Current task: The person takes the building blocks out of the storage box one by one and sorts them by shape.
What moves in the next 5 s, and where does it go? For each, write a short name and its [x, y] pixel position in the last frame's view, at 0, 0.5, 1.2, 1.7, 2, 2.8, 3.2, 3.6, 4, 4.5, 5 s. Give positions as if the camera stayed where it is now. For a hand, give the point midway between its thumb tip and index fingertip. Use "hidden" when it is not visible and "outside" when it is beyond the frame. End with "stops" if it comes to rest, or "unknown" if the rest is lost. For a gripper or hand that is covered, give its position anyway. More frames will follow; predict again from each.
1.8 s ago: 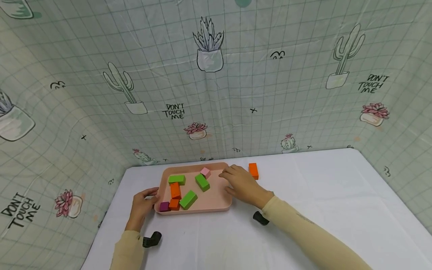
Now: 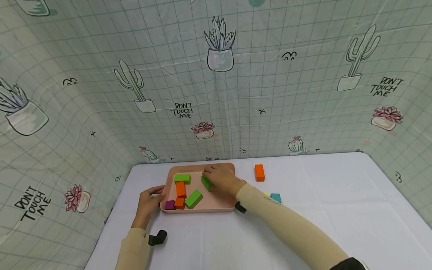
green rectangular block: [207, 182] [207, 183] [212, 188] [227, 181] [241, 178] [276, 172] [275, 174] [274, 173] stops
right hand: [208, 181] [209, 181] [212, 185] [227, 182] [241, 178] [276, 172] [275, 173] [273, 173] stops

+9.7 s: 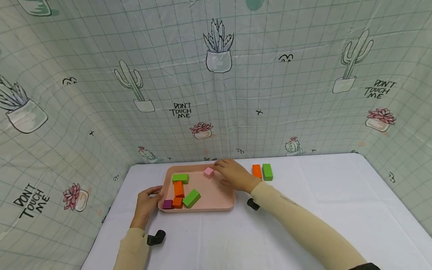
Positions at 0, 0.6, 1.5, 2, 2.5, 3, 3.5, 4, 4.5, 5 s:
pink cube block: [209, 173] [209, 173] [207, 173] [212, 177] [214, 180] [226, 173] [250, 174] [276, 180] [290, 188] [288, 198]
right hand: [217, 174] [216, 172] [212, 174] [214, 175] [216, 176] [227, 174] [252, 175] [276, 180] [290, 187] [288, 196]

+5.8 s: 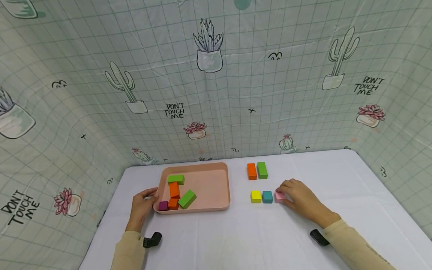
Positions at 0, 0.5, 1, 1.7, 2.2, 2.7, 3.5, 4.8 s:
right hand: [279, 196] [278, 195] [277, 192] [259, 194] [241, 198] [227, 200] [206, 195] [188, 198]

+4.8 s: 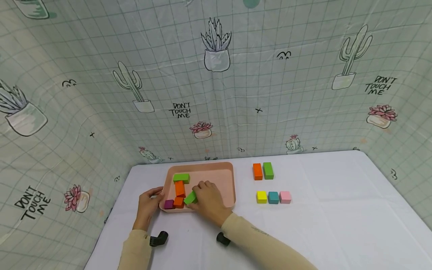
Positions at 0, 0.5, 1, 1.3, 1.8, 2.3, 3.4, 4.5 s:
green rectangular block: [191, 198] [191, 198] [194, 194] [198, 192] [198, 195] [202, 195] [249, 180] [286, 173]
right hand: [193, 197] [193, 197] [201, 193] [204, 194] [198, 194] [202, 195] [250, 181] [287, 173]

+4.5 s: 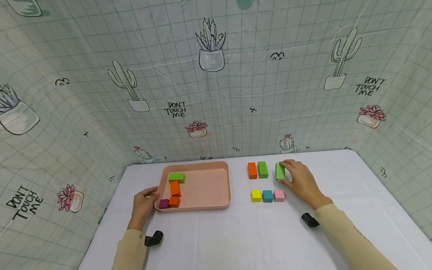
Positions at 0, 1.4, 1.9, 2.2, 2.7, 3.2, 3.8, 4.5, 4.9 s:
right hand: [281, 171] [273, 169] [273, 169] [275, 169] [268, 174] [247, 182] [219, 190] [198, 195] [193, 195]

